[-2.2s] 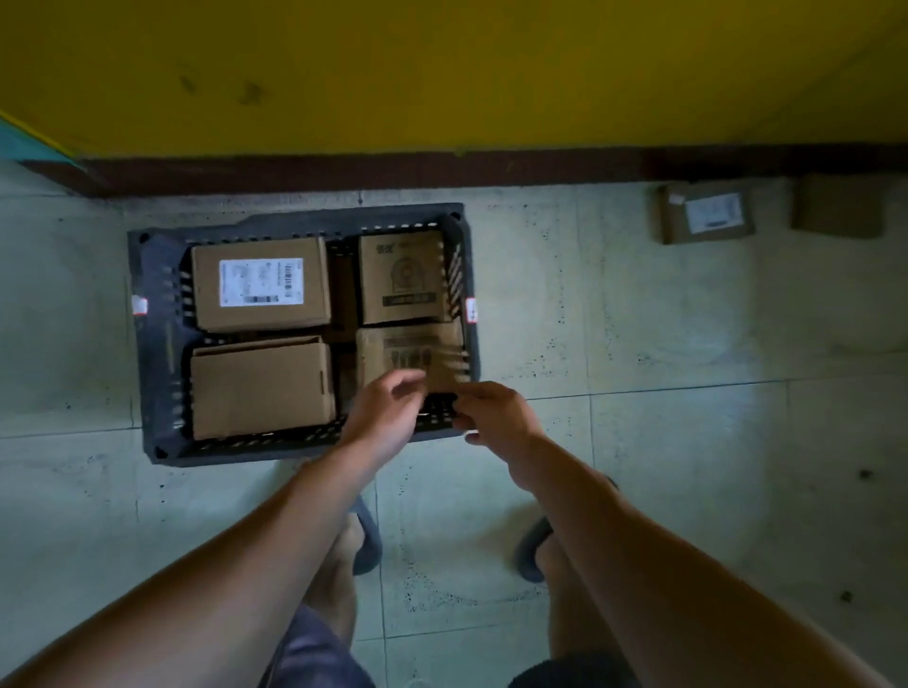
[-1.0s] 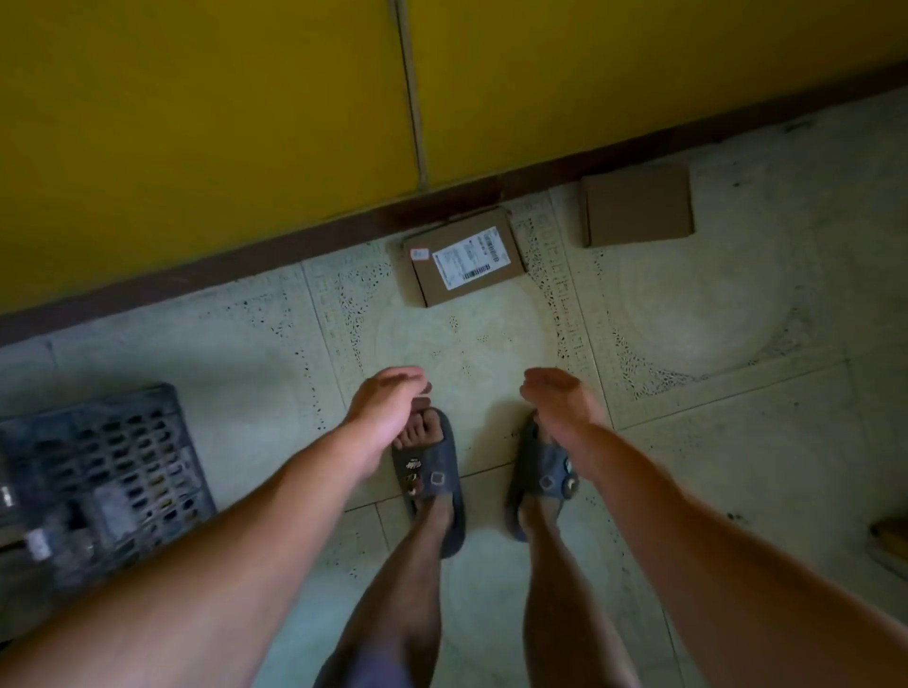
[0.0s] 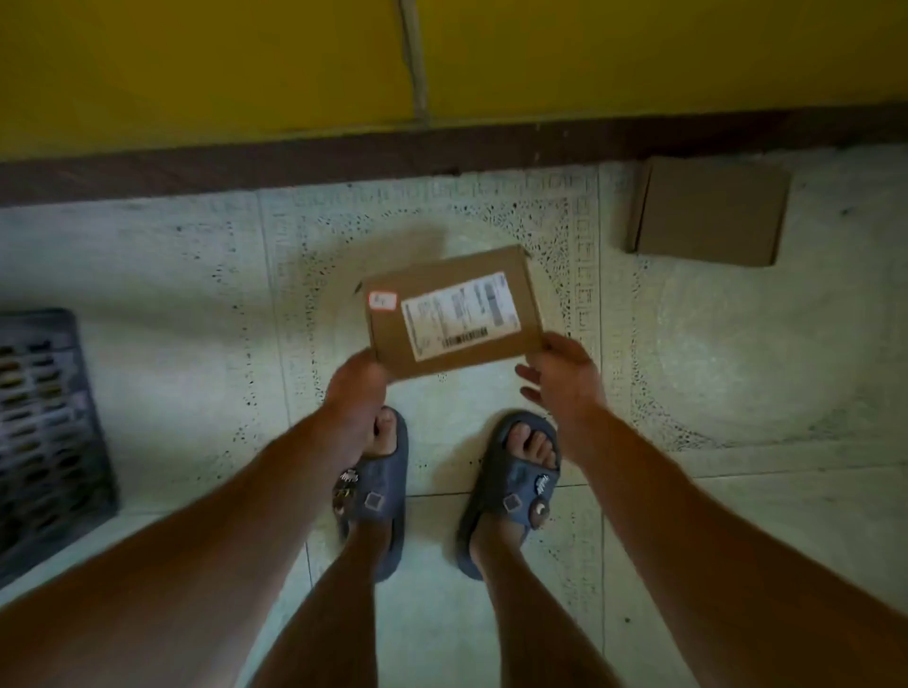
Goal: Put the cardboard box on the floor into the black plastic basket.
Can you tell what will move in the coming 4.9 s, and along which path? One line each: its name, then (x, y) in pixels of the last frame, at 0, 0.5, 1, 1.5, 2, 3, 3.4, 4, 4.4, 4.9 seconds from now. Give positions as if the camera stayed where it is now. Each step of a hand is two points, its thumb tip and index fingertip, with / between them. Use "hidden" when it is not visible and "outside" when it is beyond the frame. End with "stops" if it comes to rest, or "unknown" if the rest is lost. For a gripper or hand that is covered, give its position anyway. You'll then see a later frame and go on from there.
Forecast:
cardboard box with white shipping label and red-edged sticker: (453, 312) (147, 561) outside outside outside outside stops
left hand: (394, 363)/(405, 358) outside outside outside outside outside outside outside outside (781, 587)/(772, 557)
right hand: (527, 359)/(518, 339) (354, 602)/(360, 595) outside outside outside outside outside outside outside outside/(890, 667)

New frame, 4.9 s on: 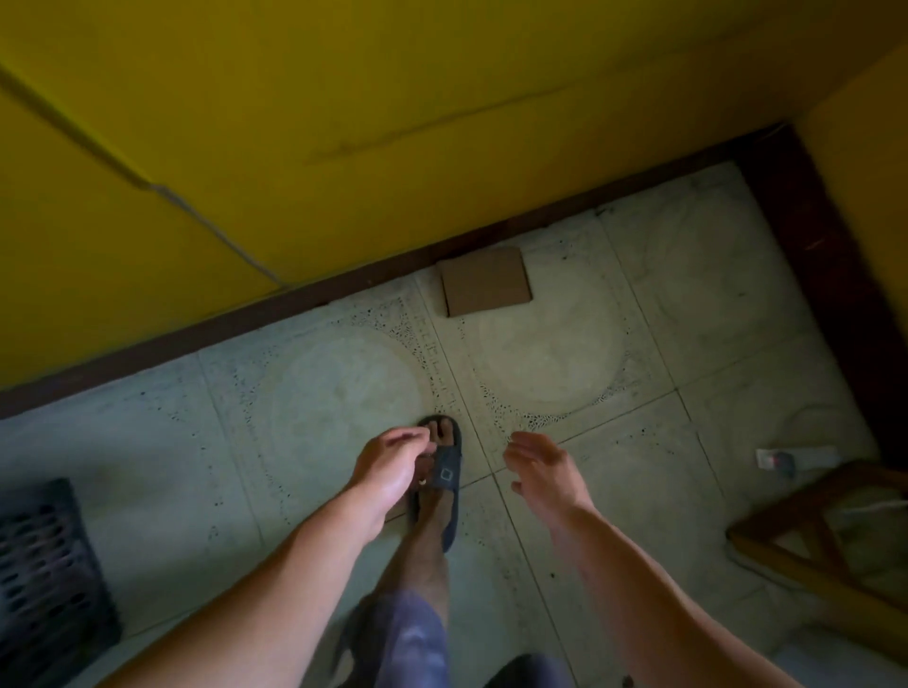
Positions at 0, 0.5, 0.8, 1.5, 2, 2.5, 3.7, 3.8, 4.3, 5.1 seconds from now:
plain flat brown cardboard box: (484, 281) (484, 281) (484, 281) (511, 337) (369, 487) outside outside outside outside outside
left hand: (423, 431)/(433, 426) (478, 329)/(470, 329) (468, 306)/(436, 302) (472, 375)/(481, 375) (315, 600)/(312, 601) outside outside outside outside outside
right hand: (512, 464)/(510, 459) (544, 330)/(549, 316) (525, 301)/(537, 286) (573, 346)/(569, 341) (456, 474)/(446, 466) outside outside outside outside outside

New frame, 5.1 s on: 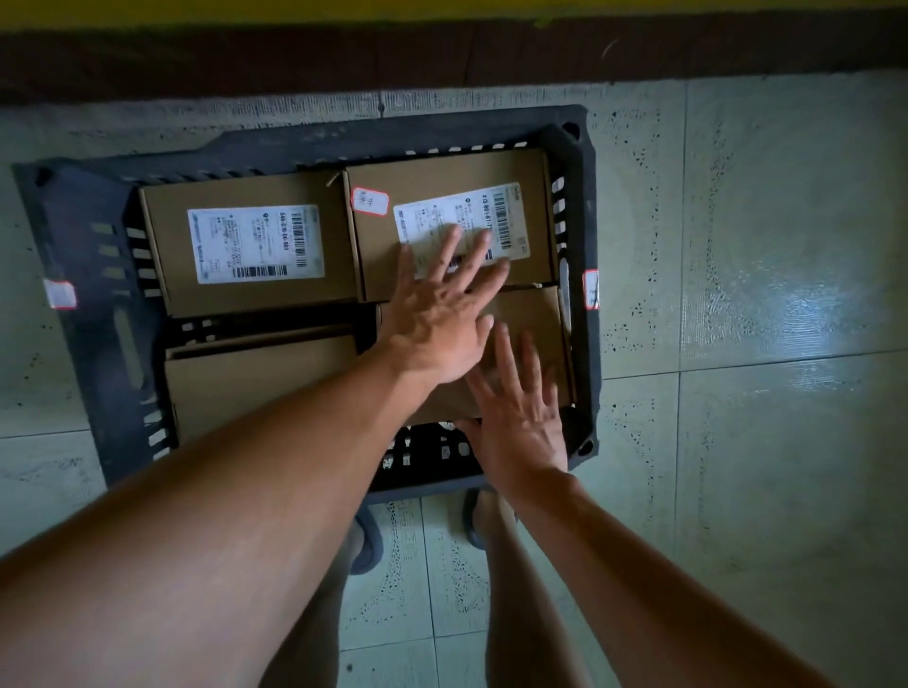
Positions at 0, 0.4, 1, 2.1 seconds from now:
left hand: (498, 313)/(506, 251) (497, 312)/(507, 258) (301, 437)/(257, 337) (327, 443)/(291, 354)
right hand: (459, 413)/(465, 338) (462, 414)/(463, 338) (381, 362)/(408, 276) (384, 424)/(415, 353)

